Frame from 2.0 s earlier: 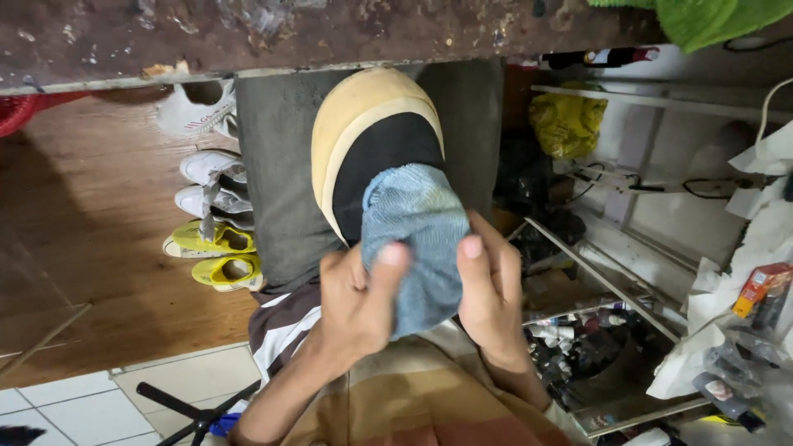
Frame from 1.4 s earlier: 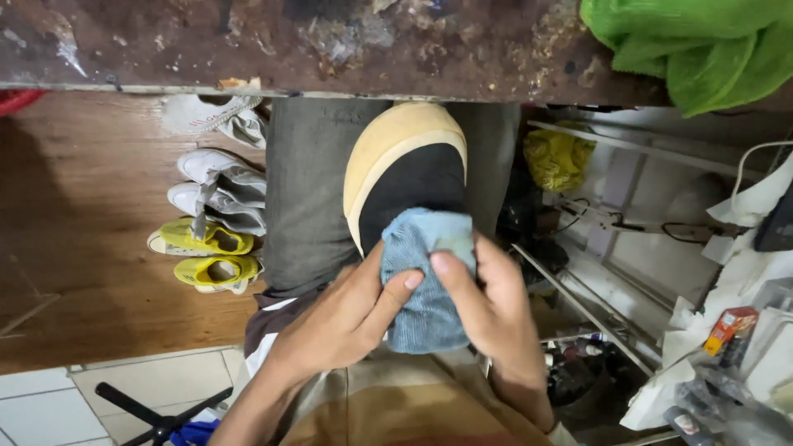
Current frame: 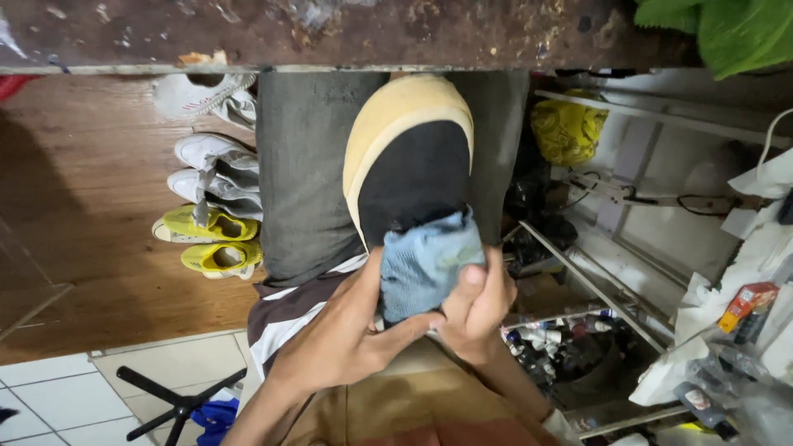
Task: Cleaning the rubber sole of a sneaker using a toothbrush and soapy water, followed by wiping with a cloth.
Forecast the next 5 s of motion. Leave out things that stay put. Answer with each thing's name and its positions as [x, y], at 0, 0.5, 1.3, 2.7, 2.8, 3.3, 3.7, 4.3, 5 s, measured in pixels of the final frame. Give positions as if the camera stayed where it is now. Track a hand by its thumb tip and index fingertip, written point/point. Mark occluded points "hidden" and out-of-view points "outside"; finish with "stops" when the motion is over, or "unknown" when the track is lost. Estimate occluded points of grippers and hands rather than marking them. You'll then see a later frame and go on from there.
black sneaker with cream sole: [415, 198] [399, 201] [407, 232] [495, 168] [492, 173] [477, 168] [452, 196] [469, 189] [470, 183]
light blue cloth: [428, 266] [436, 253] [431, 323] [444, 199] [428, 209] [479, 301] [447, 180] [424, 281] [481, 188]
left hand: [430, 315]/[412, 258] [438, 306]/[425, 287] [359, 313]/[351, 298] [399, 253]/[436, 192] [363, 232]/[430, 193] [352, 185]/[448, 165] [345, 217]/[450, 177] [365, 199]/[451, 163] [368, 195]/[446, 168]
right hand: [473, 271]/[465, 252] [459, 352]/[471, 251] [467, 296]/[457, 265] [434, 278]/[444, 300] [433, 288]/[420, 276] [508, 405]/[499, 370] [454, 249]/[446, 217] [453, 336]/[446, 325] [413, 224]/[456, 237]

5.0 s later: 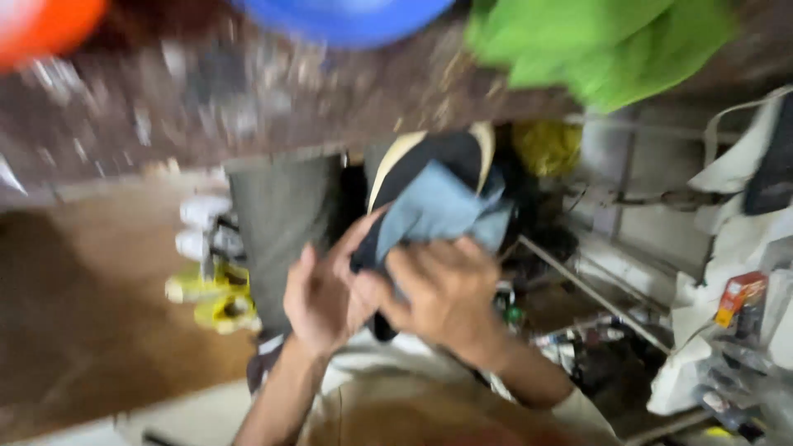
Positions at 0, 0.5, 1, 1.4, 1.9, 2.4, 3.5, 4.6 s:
black sneaker with cream sole: [411, 223] [421, 248] [416, 241] [426, 238] [416, 237] [420, 245] [367, 316] [347, 292]
light blue cloth: [440, 221] [566, 223] [752, 22] stops
left hand: [318, 247]/[393, 211] [345, 244]/[392, 203] [363, 233]/[368, 214] [366, 278]/[383, 256] [374, 284]/[364, 230] [411, 316]/[361, 224] [312, 266]/[316, 269] [329, 399]/[358, 337]
right hand: [358, 267]/[404, 272] [714, 278]/[717, 243] outside [433, 298]/[485, 204] [407, 287]/[469, 193] [454, 271]/[479, 222] [457, 286]/[434, 277] [235, 382]/[254, 360]

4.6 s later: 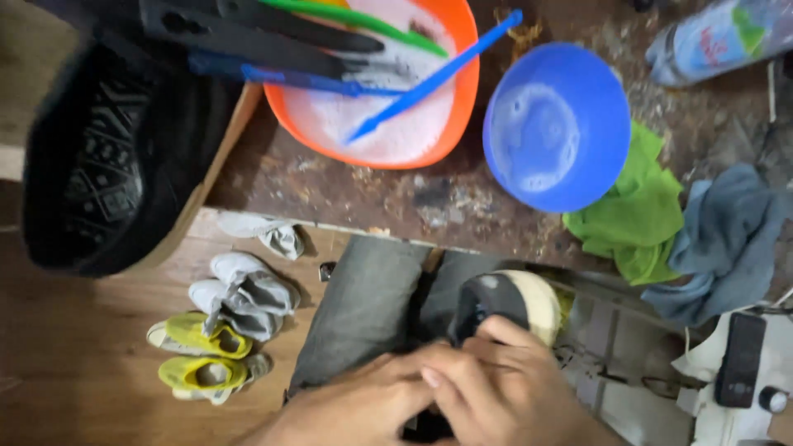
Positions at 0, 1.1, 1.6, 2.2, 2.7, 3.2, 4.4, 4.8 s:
black sneaker with cream sole: [489, 341] hidden hidden [464, 342] [433, 356] [435, 361] [457, 368] [456, 395]
bright blue toothbrush: [434, 81] [471, 98] [471, 88] [507, 137] [606, 138] [639, 142] hidden [698, 187]
right hand: [432, 372]/[433, 365] [477, 88]/[488, 85] [459, 80]/[504, 68] [535, 130]/[570, 124] [616, 130]/[645, 147] [674, 137]/[706, 155] [652, 157]/[683, 213] [665, 165]/[683, 221]

